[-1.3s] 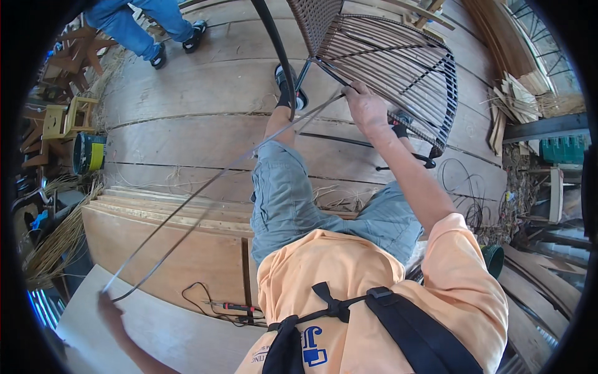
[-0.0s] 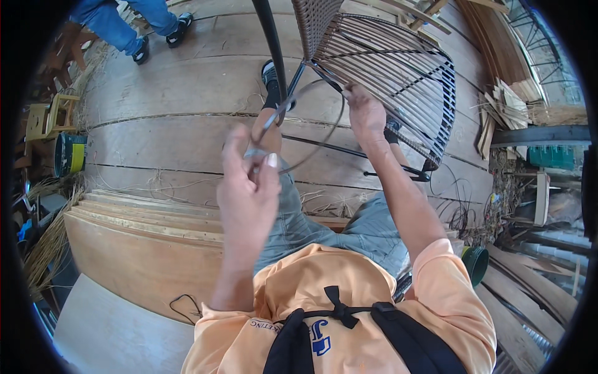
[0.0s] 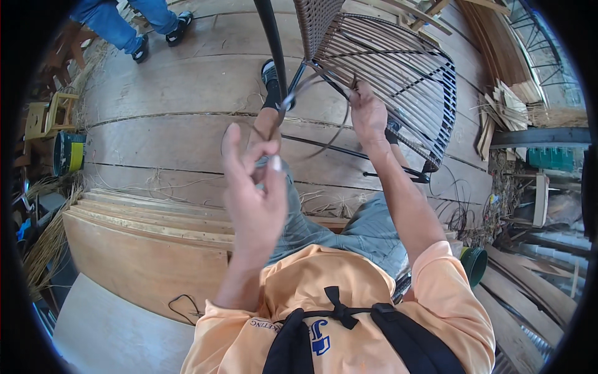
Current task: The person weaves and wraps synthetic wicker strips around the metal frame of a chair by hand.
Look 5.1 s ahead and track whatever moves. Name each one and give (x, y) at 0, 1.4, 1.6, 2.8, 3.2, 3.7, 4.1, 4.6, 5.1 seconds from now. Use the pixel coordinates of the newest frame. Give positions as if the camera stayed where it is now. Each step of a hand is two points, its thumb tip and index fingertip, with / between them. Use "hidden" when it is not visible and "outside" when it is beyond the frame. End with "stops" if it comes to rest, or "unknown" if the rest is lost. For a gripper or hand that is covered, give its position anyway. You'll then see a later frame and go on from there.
long brown synthetic wicker strip: (299, 90) (301, 99) (308, 107) (196, 191) (112, 243) (272, 113) (292, 98) (295, 130) (288, 106)
left hand: (284, 162)/(281, 150) (336, 89)/(349, 95) (342, 98)/(346, 105) (118, 280)/(126, 288) (91, 301)/(92, 288) (325, 102)/(330, 100) (337, 97)/(341, 87) (246, 182)/(250, 190) (335, 105)/(345, 101)
right hand: (348, 93)/(352, 90) (345, 91)/(347, 105) (347, 90)/(348, 107) (340, 94)/(344, 82) (348, 84)/(349, 83) (338, 87)/(343, 86) (336, 98)/(337, 95) (335, 99)/(339, 89) (343, 88)/(346, 84)

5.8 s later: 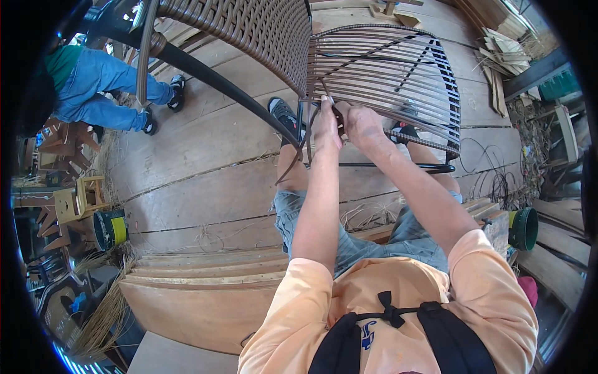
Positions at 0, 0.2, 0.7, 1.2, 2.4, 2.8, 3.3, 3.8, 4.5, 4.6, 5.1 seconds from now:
long brown synthetic wicker strip: (305, 140) (302, 140) (309, 148) (312, 144) (318, 162) (304, 162) (308, 164) (301, 164) (300, 159) stops
left hand: (326, 97)/(338, 100) (324, 95)/(335, 97) (307, 136)/(316, 138) (277, 215)/(288, 240) (292, 220)/(283, 217) (289, 231)/(280, 227) (315, 234)/(302, 231) (309, 235)/(305, 232) unknown
right hand: (345, 116)/(344, 112) (343, 120)/(340, 115) (344, 118)/(347, 125) (346, 121)/(350, 115) (339, 110)/(337, 112) (339, 108)/(337, 109) (339, 109)/(338, 110) (335, 105)/(335, 108) stops

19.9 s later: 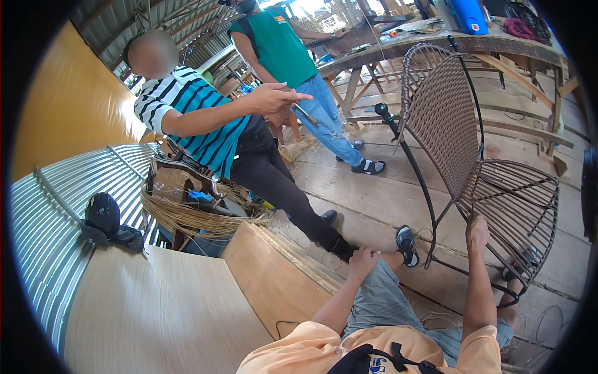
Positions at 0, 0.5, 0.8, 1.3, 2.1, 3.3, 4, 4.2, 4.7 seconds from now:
long brown synthetic wicker strip: (431, 240) (431, 241) (431, 240) (432, 241) (433, 240) (429, 240) (430, 237) (434, 238) (447, 225)
left hand: (378, 253)/(373, 252) (377, 253)/(372, 253) (377, 253)/(373, 252) (378, 254)/(373, 253) (229, 232)/(238, 113) (139, 138)/(108, 92) (431, 248)/(435, 251) (446, 239)/(449, 242) (466, 216)/(470, 218)

